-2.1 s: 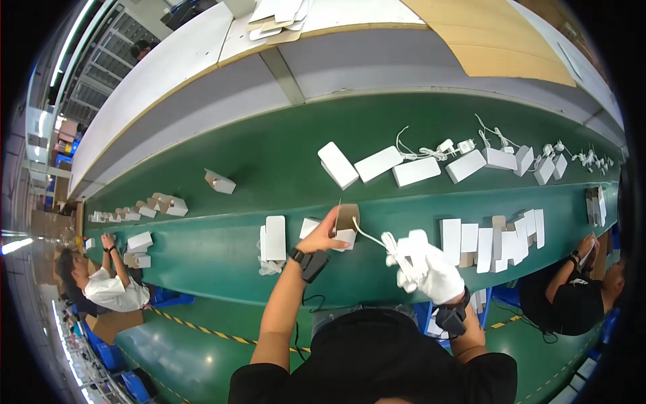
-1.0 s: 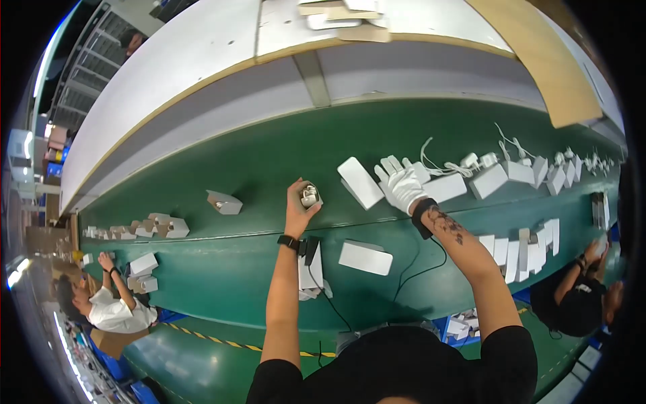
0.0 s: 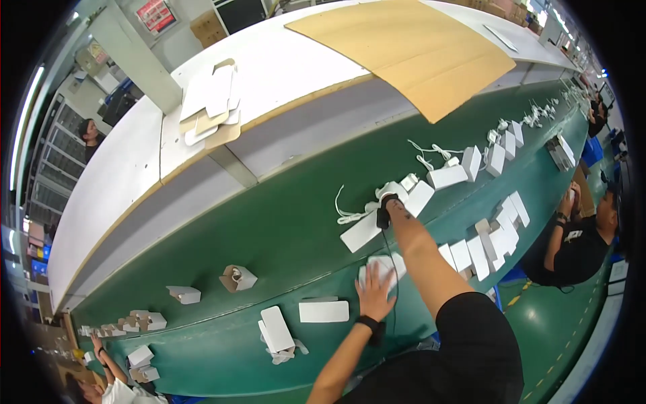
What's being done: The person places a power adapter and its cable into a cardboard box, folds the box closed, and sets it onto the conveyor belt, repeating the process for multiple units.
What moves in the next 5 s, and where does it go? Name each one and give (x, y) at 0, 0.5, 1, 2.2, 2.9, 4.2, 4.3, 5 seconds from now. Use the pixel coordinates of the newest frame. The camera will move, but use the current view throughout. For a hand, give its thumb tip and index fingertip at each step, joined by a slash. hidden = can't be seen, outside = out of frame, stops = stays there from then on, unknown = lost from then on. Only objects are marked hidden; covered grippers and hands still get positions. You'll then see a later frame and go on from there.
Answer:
white cardboard box: (376, 272) (382, 280) (370, 307) stops
white cardboard box: (361, 232) (361, 232) (361, 232) (325, 242) (375, 281) (266, 271) (258, 267) (229, 292)
white power adapter with cable: (384, 194) (354, 192) (366, 210) (420, 246) (421, 266) (267, 269) (259, 264) (242, 276)
white power adapter with cable: (409, 182) (409, 182) (409, 182) (409, 182) (409, 182) (349, 197) (349, 194) (385, 257)
left hand: (388, 293)/(386, 266) (399, 301)/(394, 279) (356, 270)/(374, 258) (327, 265)/(318, 233) (370, 298)/(353, 255) (285, 274)/(258, 260) (276, 273)/(250, 260) (308, 262)/(328, 238)
right hand: (373, 186)/(383, 189) (350, 194)/(357, 195) (373, 206)/(361, 194) (414, 251)/(422, 222) (416, 262)/(410, 239) (350, 197)/(347, 183) (348, 193)/(344, 180) (388, 264)/(382, 251)

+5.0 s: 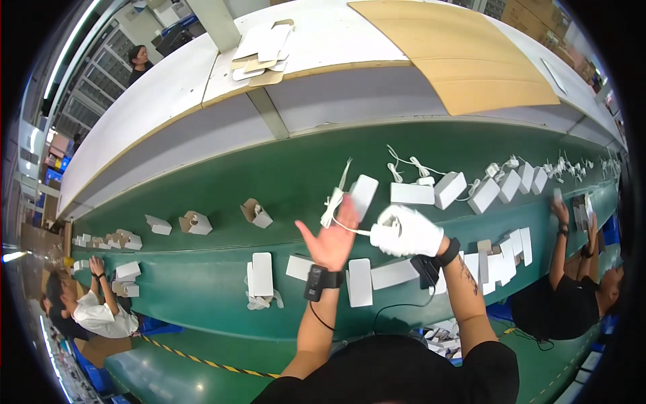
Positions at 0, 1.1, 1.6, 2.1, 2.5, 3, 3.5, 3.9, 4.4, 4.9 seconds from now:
white cardboard box: (361, 197) (361, 197) (332, 215) (376, 252) (314, 210) (273, 207) stops
white cardboard box: (412, 194) (412, 194) (412, 194) (412, 194) (412, 194) (412, 194) (412, 194) (412, 194) (351, 209) (355, 242)
white power adapter with cable: (382, 234) (351, 225) (397, 240) (394, 249) (316, 210) (273, 205) stops
white power adapter with cable: (425, 182) (425, 182) (425, 182) (425, 182) (388, 179) (387, 181) (417, 266) (393, 255) (409, 243) (383, 243)
left hand: (316, 217)/(341, 204) (339, 218)/(352, 209) (335, 231)/(333, 206) (371, 274)/(375, 237) (326, 228)/(315, 201) (309, 234)/(293, 217) (356, 224)/(373, 223) (371, 236)/(381, 224) (344, 221)/(347, 187) (351, 262)/(362, 230)
right hand: (382, 240)/(381, 229) (353, 232)/(354, 225) (405, 240)/(391, 238) (387, 254)/(389, 250) (376, 191)/(381, 187) (389, 188)/(388, 181) (419, 254)/(406, 241) (396, 257)/(398, 239) (409, 247)/(405, 238) (394, 245)/(377, 239)

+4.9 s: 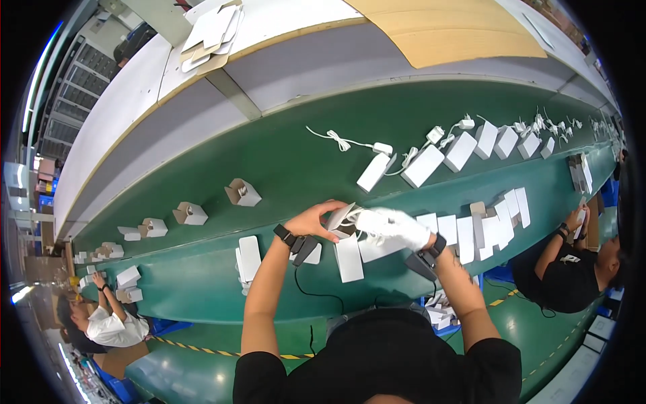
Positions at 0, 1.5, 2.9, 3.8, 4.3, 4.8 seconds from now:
white cardboard box: (340, 221) (260, 194) stops
white cardboard box: (374, 171) (374, 171) (314, 184) (338, 220) (360, 236) (277, 176)
white power adapter with cable: (367, 222) (261, 191) stops
white power adapter with cable: (382, 148) (400, 140) (393, 221) (379, 241) (379, 235) (277, 175)
white power adapter with cable: (435, 134) (435, 134) (435, 134) (435, 134) (435, 134) (367, 143)
left hand: (339, 241)/(348, 206) (351, 219)/(362, 214) (318, 199)/(310, 171) (314, 224)/(322, 202) (358, 244)/(355, 217) (294, 187)/(272, 175)
right hand: (382, 221)/(365, 215) (397, 157)/(396, 145) (403, 220)/(388, 220) (373, 238)/(366, 223) (370, 234)/(366, 232) (374, 148)/(371, 142)

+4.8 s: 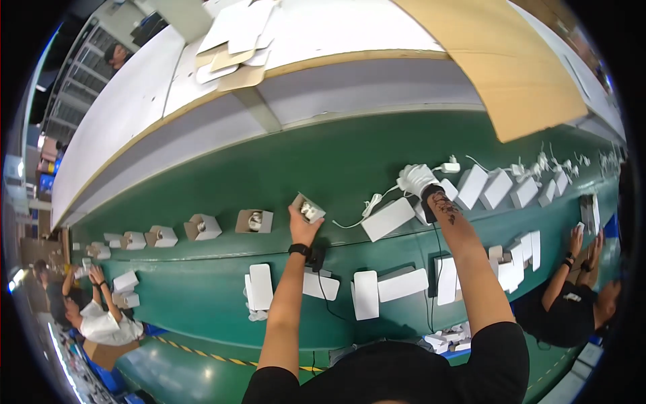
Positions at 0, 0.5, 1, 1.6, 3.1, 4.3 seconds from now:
white cardboard box: (308, 210) (255, 250) stops
white cardboard box: (388, 219) (388, 219) (388, 219) (363, 214) (305, 257) (305, 257)
white power adapter with cable: (309, 210) (306, 227) (306, 227) (306, 227) hidden hidden
white power adapter with cable: (406, 180) (450, 259) (433, 295) (440, 265) (292, 233) (292, 233)
white power adapter with cable: (450, 167) (450, 167) (450, 167) (450, 167) (408, 186) (386, 275)
left hand: (321, 217)/(298, 201) (398, 248)/(426, 248) (418, 247)/(425, 234) (360, 234)/(346, 205) (295, 251)/(270, 231) (379, 244)/(396, 236)
right hand: (408, 182)/(406, 176) (430, 259)/(438, 245) (422, 300)/(422, 281) (439, 268)/(431, 252) (406, 186)/(409, 185) (377, 273)/(378, 263)

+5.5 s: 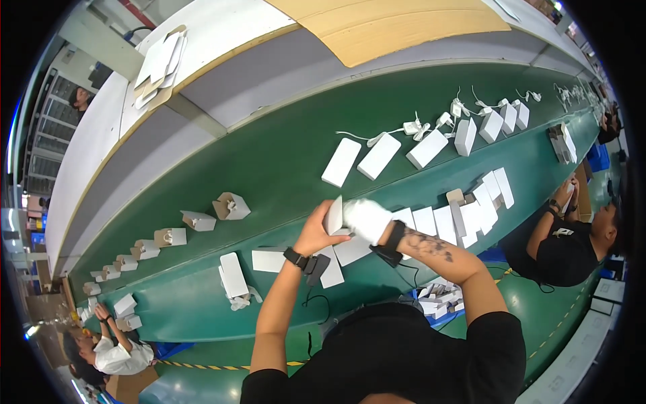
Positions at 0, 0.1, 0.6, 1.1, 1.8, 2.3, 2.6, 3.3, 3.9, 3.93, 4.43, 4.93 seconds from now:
white cardboard box: (336, 218) (331, 217) (223, 212) stops
white cardboard box: (341, 162) (341, 162) (341, 162) (341, 162) (341, 162) (341, 162) (341, 162) (299, 202) (344, 256) (344, 251) (246, 183) (261, 180)
white cardboard box: (378, 156) (378, 156) (378, 156) (378, 156) (378, 156) (378, 156) (378, 156) (378, 156) (378, 156) (378, 156) (290, 166) (442, 208)
white power adapter with cable: (351, 215) (338, 215) (227, 209) (227, 209) (227, 209) (227, 209) (227, 209) (227, 209) (227, 209) (227, 209) (227, 209) hidden
white power adapter with cable: (412, 127) (412, 127) (408, 141) (406, 222) (370, 231) (347, 235) (330, 236) (372, 259) (359, 243) (348, 237) (251, 187) (253, 184)
left hand: (347, 239)/(336, 205) (340, 233)/(327, 204) (265, 234)/(227, 219) (314, 181)/(345, 177) (308, 213)/(332, 227) (305, 208)/(331, 205) (304, 202)/(322, 185) (309, 220)/(305, 190) (345, 261)/(341, 219) (347, 259)/(340, 218) (265, 196)/(239, 184) (302, 196)/(265, 184)
right hand: (343, 226)/(341, 217) (347, 214)/(344, 207) (410, 147)/(413, 139) (395, 233)/(398, 209) (378, 205)/(346, 210) (351, 223)/(353, 217) (329, 246)/(326, 232) (393, 236)/(357, 255) (357, 242)/(349, 228) (357, 242)/(349, 230) (293, 174)/(302, 162) (412, 222)/(414, 214)

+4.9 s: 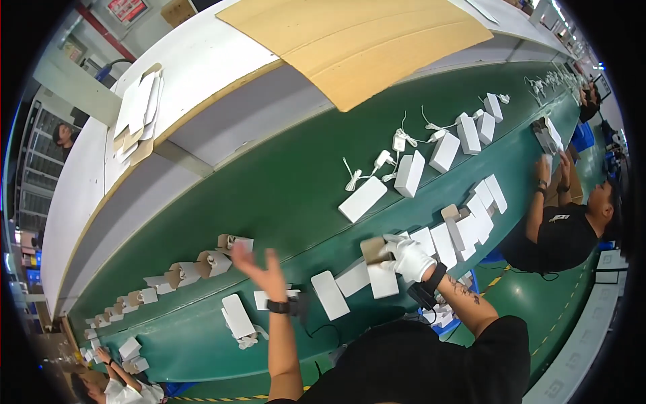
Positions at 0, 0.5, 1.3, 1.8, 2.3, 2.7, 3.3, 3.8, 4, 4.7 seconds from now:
white cardboard box: (381, 270) (435, 312) stops
white cardboard box: (362, 199) (362, 199) (362, 199) (354, 223) (347, 249) (358, 288) (338, 279) (346, 297) (353, 295) (329, 299)
white power adapter with cable: (383, 159) (379, 168) (386, 263) (391, 250) (397, 258) (364, 282) (332, 265) hidden hidden hidden
left hand: (279, 249)/(245, 241) (352, 250)/(347, 232) (364, 236)/(375, 226) (358, 222)/(350, 208) (350, 265)/(350, 226) (361, 281)/(356, 240) (333, 266)/(314, 244) (343, 265)/(338, 253) (363, 279)/(342, 253) (352, 285)/(327, 253)
right hand: (384, 259)/(386, 250) (374, 166)/(380, 166) (387, 274)/(383, 256) (384, 265)/(380, 249) (412, 255)/(393, 235) (363, 274)/(360, 259) (346, 275)/(349, 236) (350, 267)/(344, 238) (356, 263)/(353, 239) (343, 271)/(335, 247)

